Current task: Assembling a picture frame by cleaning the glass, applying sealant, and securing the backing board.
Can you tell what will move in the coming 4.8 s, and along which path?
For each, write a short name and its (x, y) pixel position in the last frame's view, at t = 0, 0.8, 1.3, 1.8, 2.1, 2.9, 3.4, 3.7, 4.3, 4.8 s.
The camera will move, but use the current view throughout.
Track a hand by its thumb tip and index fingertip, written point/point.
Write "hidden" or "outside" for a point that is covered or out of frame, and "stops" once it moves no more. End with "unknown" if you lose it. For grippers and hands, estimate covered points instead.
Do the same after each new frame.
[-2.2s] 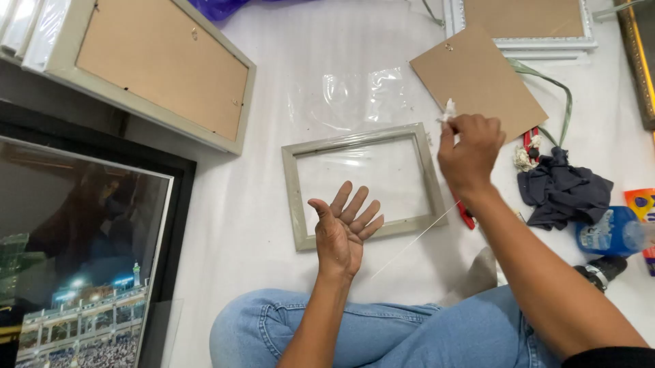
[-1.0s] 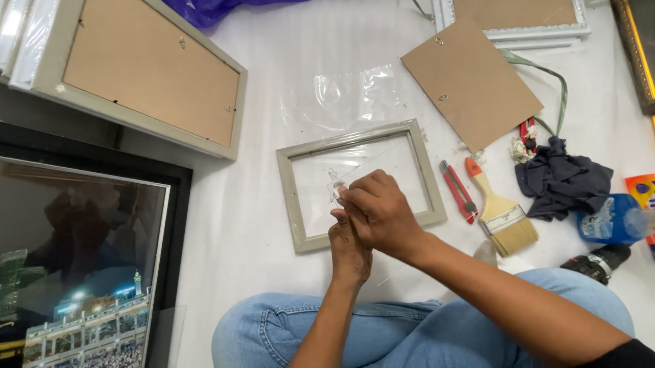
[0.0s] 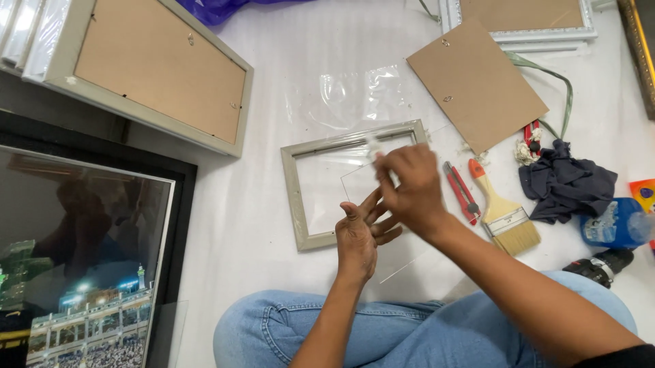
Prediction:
clear glass pane: (407, 202) (417, 191) (416, 202) (420, 210) (423, 213) (387, 184) (364, 162) (353, 161) (350, 155) (363, 159)
small white wiping tissue: (375, 151) (376, 164) (350, 189) (354, 185) (359, 178) (409, 142) (386, 144) (336, 218) (362, 185) (350, 203)
left hand: (335, 199)/(382, 191) (326, 195)/(367, 187) (331, 197)/(365, 189) (339, 198)/(380, 215) (338, 193)/(391, 214) (319, 187)/(349, 178) (286, 183)/(319, 170) (268, 180)/(302, 165) (259, 183)/(291, 165) (264, 181)/(298, 165)
right hand: (378, 160)/(380, 173) (378, 180)/(383, 185) (356, 196)/(361, 201) (361, 197)/(368, 202) (363, 188)/(371, 195) (409, 148)/(408, 155) (393, 156)/(393, 163) (342, 231)/(352, 237) (370, 192)/(374, 200) (361, 212)/(366, 215)

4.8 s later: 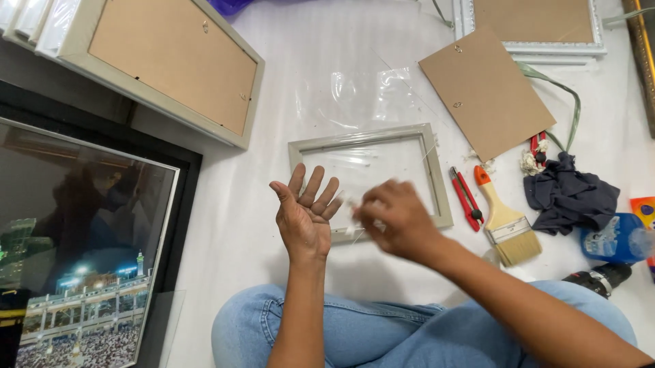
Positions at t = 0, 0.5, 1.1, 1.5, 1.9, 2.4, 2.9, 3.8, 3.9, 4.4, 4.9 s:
clear glass pane: (366, 164) (373, 166) (383, 178) (393, 183) (396, 187) (399, 187) (413, 192) (423, 210) (419, 209) (384, 185) (378, 170)
small white wiping tissue: (351, 208) (330, 217) (372, 172) (338, 204) (382, 167) (410, 143) (445, 122) (374, 159) (358, 181) (335, 226) (328, 222)
left hand: (265, 182)/(299, 166) (272, 184)/(306, 169) (295, 186)/(326, 174) (313, 187)/(341, 178) (325, 186)/(357, 181) (323, 190)/(362, 186) (334, 190)/(368, 188) (332, 190)/(386, 194) (335, 189)/(384, 208) (280, 180)/(326, 169) (285, 178)/(311, 168)
right hand: (361, 217)/(367, 221) (343, 226)/(335, 232) (380, 182)/(376, 187) (346, 222)/(340, 225) (389, 171)/(383, 170) (414, 151)/(408, 152) (444, 133)/(439, 130) (380, 170)/(373, 171) (366, 196)/(358, 196) (343, 240)/(339, 246) (334, 234)/(334, 242)

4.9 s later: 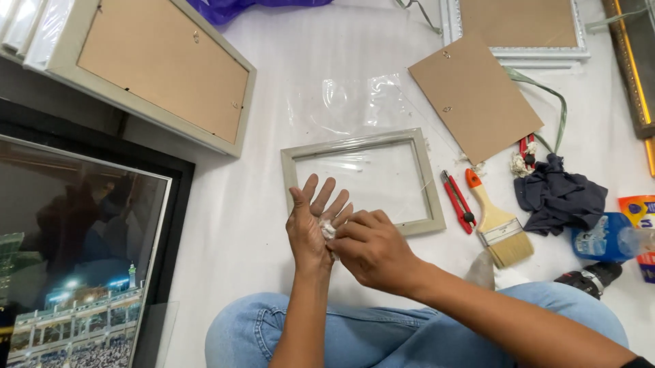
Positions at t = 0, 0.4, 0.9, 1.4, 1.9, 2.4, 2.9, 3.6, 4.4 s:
clear glass pane: (379, 179) (380, 176) (389, 183) (398, 188) (399, 190) (405, 196) (416, 203) (415, 201) (404, 194)
small white wiping tissue: (329, 231) (371, 196) (368, 204) (378, 190) (400, 174) (426, 148) (483, 126) (368, 177) (433, 142)
left hand: (286, 186)/(312, 177) (288, 189)/(316, 178) (303, 194)/(337, 181) (310, 199)/(348, 188) (314, 200)/(354, 189) (324, 199)/(365, 193) (338, 201)/(375, 197) (326, 198)/(368, 190) (317, 194)/(355, 187)
right hand: (335, 243)/(334, 250) (377, 196)/(375, 199) (373, 199)/(372, 200) (384, 190)/(382, 190) (400, 175)/(397, 174) (426, 153)/(422, 156) (474, 136)/(473, 135) (366, 186)/(366, 184) (437, 151)/(432, 144)

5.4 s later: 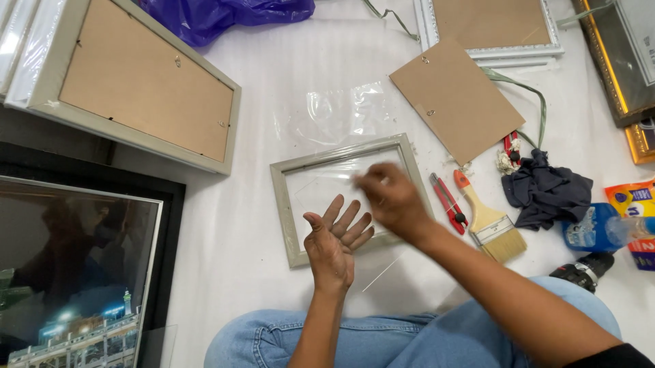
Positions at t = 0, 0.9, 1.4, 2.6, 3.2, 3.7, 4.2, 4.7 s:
clear glass pane: (377, 194) (382, 198) (360, 191) (339, 189) (343, 190) (353, 187) (375, 197) (379, 199)
small white wiping tissue: (356, 178) (329, 205) (319, 242) (378, 176) (402, 145) (414, 132) (429, 129) (433, 123)
left hand: (298, 212)/(339, 197) (316, 216)/(344, 209) (268, 206)/(305, 195) (242, 212)/(280, 192) (251, 212)/(290, 192) (262, 211)/(303, 195) (294, 208)/(332, 197) (303, 206)/(343, 198)
right hand: (361, 182)/(355, 182) (332, 214)/(325, 211) (325, 257)/(317, 257) (382, 185)/(380, 184) (406, 153)/(405, 153) (414, 142)/(413, 141) (431, 139)/(431, 141) (436, 136)/(436, 134)

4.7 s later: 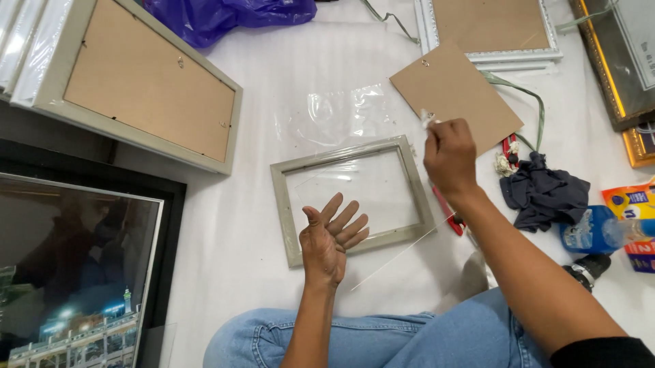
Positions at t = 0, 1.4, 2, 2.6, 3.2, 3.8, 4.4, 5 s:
clear glass pane: (375, 196) (338, 164) (355, 125) (317, 202) (346, 173) (342, 177) (352, 181) (362, 188)
small white wiping tissue: (427, 120) (418, 155) (405, 152) (331, 196) (345, 201) (399, 144) (350, 187) (318, 226)
left hand: (298, 204)/(339, 196) (219, 209)/(259, 184) (260, 195)/(260, 186) (282, 201)/(290, 180) (280, 203)/(292, 173) (272, 207)/(287, 178) (288, 206)/(304, 178) (294, 210)/(316, 183)
right hand: (430, 133)/(430, 131) (468, 116)/(419, 146) (405, 158)/(399, 151) (349, 202)/(325, 195) (366, 203)/(343, 197) (402, 150)/(400, 148) (357, 193)/(355, 192) (321, 238)/(318, 240)

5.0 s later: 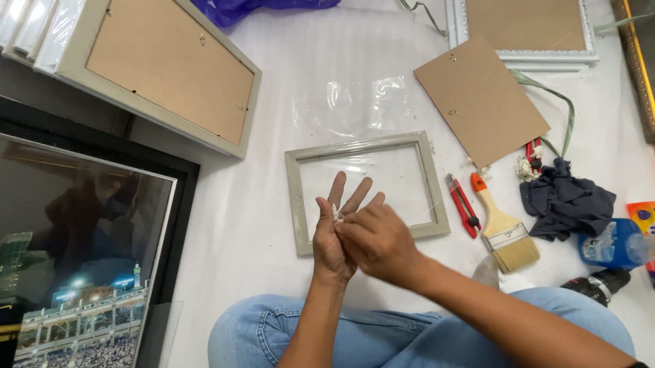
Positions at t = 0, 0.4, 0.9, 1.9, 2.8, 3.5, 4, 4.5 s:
clear glass pane: (387, 184) (388, 177) (396, 181) (421, 213) (406, 194) (382, 189) (371, 178) (367, 178)
small white wiping tissue: (339, 217) (379, 181) (373, 190) (364, 168) (454, 124) (342, 205) (354, 206) (367, 194)
left hand: (316, 199)/(340, 174) (324, 199)/(350, 173) (330, 201)/(362, 179) (367, 209)/(390, 200) (351, 207)/(373, 189) (318, 198)/(346, 179) (295, 189)/(323, 170) (289, 189)/(319, 169)
right hand: (340, 230)/(337, 231) (385, 193)/(382, 191) (378, 200)/(376, 201) (368, 178)/(369, 182) (446, 139)/(448, 141) (349, 216)/(353, 219) (365, 220)/(368, 220) (375, 200)/(378, 207)

